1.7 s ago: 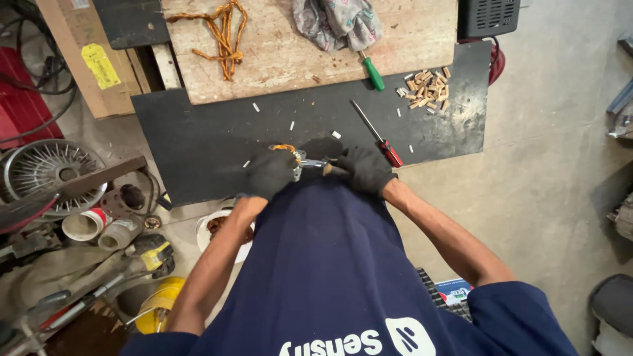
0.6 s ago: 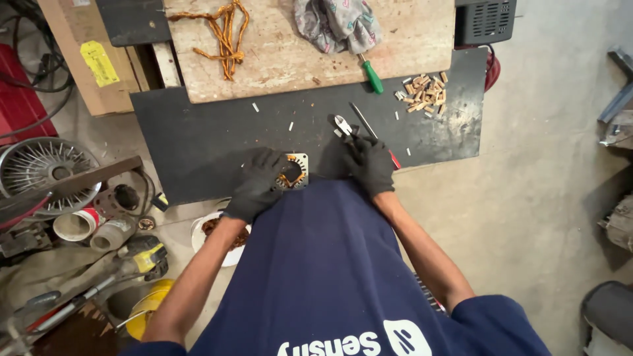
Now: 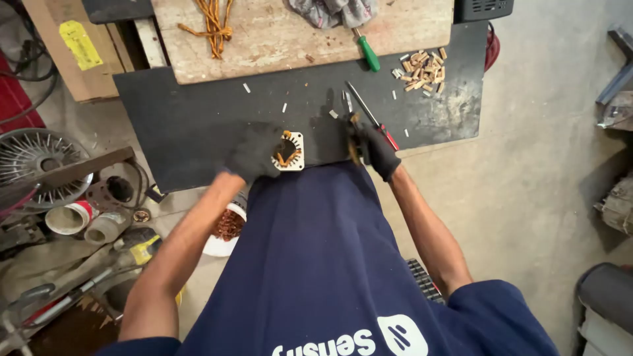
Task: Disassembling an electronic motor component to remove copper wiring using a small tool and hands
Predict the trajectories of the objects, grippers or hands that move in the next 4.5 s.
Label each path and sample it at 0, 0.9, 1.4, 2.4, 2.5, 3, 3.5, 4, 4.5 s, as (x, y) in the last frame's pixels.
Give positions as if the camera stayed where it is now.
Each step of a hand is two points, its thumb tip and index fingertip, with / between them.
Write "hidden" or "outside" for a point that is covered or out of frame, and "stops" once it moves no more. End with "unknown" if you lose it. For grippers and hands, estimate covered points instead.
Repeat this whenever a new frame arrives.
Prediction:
square motor stator with copper windings: (288, 151) (291, 135) (291, 135) (295, 129) (294, 128) (296, 127) (298, 131) (298, 132) (295, 126)
cutting pliers: (353, 123) (331, 140) (331, 137) (324, 141) (324, 142) (325, 131) (335, 134) (326, 137) (321, 136)
left hand: (287, 169)/(284, 139) (277, 133)/(282, 112) (277, 132)/(281, 116) (261, 94)/(268, 110) stops
right hand: (352, 134)/(348, 133) (342, 150)/(332, 139) (344, 148)/(334, 139) (324, 149)/(329, 130) (322, 152)/(326, 132) (327, 141)/(321, 122) (344, 147)/(333, 119) (333, 150)/(318, 123) (318, 148)/(319, 124)

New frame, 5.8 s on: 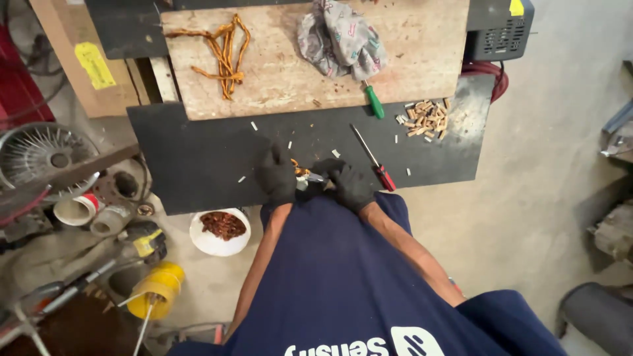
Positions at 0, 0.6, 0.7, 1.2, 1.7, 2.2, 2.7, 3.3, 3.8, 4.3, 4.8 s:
left hand: (275, 145)/(279, 160) (286, 146)/(284, 160) (286, 147)/(284, 160) (287, 145)/(286, 161) (280, 142)/(283, 161) (305, 163)/(299, 162) (310, 171)/(297, 175) (309, 169)/(295, 171) stops
right hand: (322, 189)/(330, 171) (333, 192)/(331, 173) (330, 195)/(329, 175) (331, 190)/(334, 171) (329, 192)/(334, 170) (327, 192)/(330, 172) (336, 189)/(339, 179) (341, 187)/(335, 180) (339, 190)/(336, 183) (339, 192)/(337, 184) (334, 191)/(333, 173)

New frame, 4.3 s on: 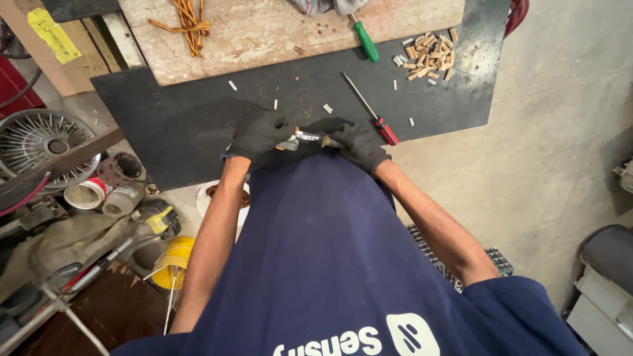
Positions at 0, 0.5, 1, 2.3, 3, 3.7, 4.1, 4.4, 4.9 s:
square motor stator with copper windings: (289, 142) (290, 142) (291, 146) (291, 145) (301, 144) (297, 134) (284, 140) (283, 145) (260, 152)
cutting pliers: (323, 140) (323, 139) (322, 144) (320, 141) (320, 143) (318, 130) (315, 130) (315, 128) (335, 136)
left hand: (297, 129)/(283, 134) (296, 125)/(280, 132) (292, 123)/(281, 134) (294, 126)/(280, 134) (297, 122)/(283, 131) (295, 117)/(284, 124) (271, 125)/(267, 115) (285, 161)/(276, 127) (256, 157)/(256, 153)
right hand: (335, 152)/(332, 143) (329, 151)/(326, 132) (320, 152)/(328, 135) (329, 151)/(314, 128) (317, 144)/(323, 126) (316, 143)/(322, 127) (312, 139)/(322, 123) (311, 144)/(323, 125) (329, 154)/(331, 137)

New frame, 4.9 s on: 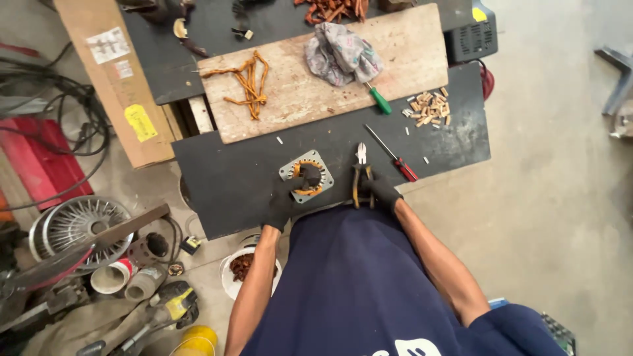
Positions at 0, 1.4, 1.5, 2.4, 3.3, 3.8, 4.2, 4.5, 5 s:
square motor stator with copper windings: (307, 176) (474, 175) (472, 174) (444, 189) (402, 150) (361, 148) (349, 161) (386, 168) (386, 168)
cutting pliers: (362, 172) (472, 115) (464, 115) (453, 136) (421, 123) (464, 49) (446, 120) (413, 133) (392, 138)
curved copper wire strand: hidden hidden hidden hidden hidden (437, 16) (403, 103) (380, 128) (351, 132)
left hand: (304, 180)/(303, 177) (445, 158)/(422, 169) (442, 160)/(416, 167) (419, 156)/(419, 162) (370, 118)/(374, 112) (331, 138)/(324, 136) (323, 152)/(316, 166) (345, 139)/(354, 127) (349, 139)/(347, 135)
right hand: (359, 187)/(358, 174) (491, 124)/(476, 117) (486, 123)/(469, 116) (473, 150)/(460, 151) (434, 135)/(428, 136) (449, 86)/(458, 75) (450, 139)/(449, 129) (440, 153)/(421, 149) (397, 151)/(394, 139)

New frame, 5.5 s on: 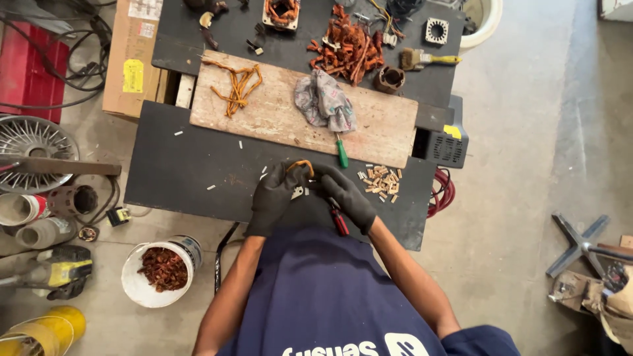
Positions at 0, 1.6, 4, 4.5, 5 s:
curved copper wire strand: (302, 164) (332, 161) hidden hidden hidden
left hand: (300, 165)/(301, 167) (296, 180)/(276, 154) unknown
right hand: (313, 181)/(309, 168) (348, 188)/(341, 182) unknown

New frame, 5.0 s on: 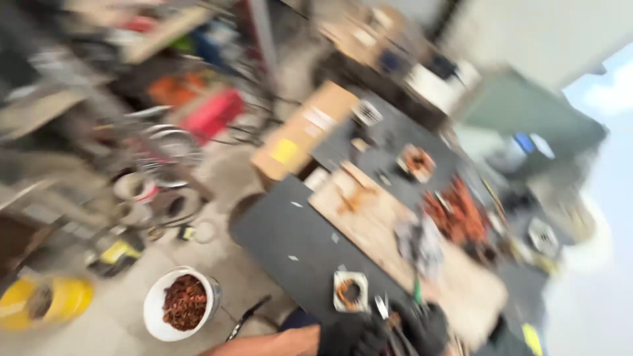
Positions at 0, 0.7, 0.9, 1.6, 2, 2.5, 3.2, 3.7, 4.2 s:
bunch of orange copper wire strands: (354, 198) (354, 198) (354, 198) (360, 207) (365, 208) (363, 208) (355, 203) (365, 212) (384, 222)
left hand: (383, 334)/(367, 331) (365, 196)/(367, 191) (366, 184)/(379, 178) (361, 190)/(356, 191) (370, 198)/(365, 197) (370, 213)/(356, 197) (354, 200)/(353, 193) (363, 210)/(362, 205) (407, 227)/(409, 227)
right hand: (377, 310)/(375, 293) outside outside outside outside outside outside outside (427, 326)/(406, 307)

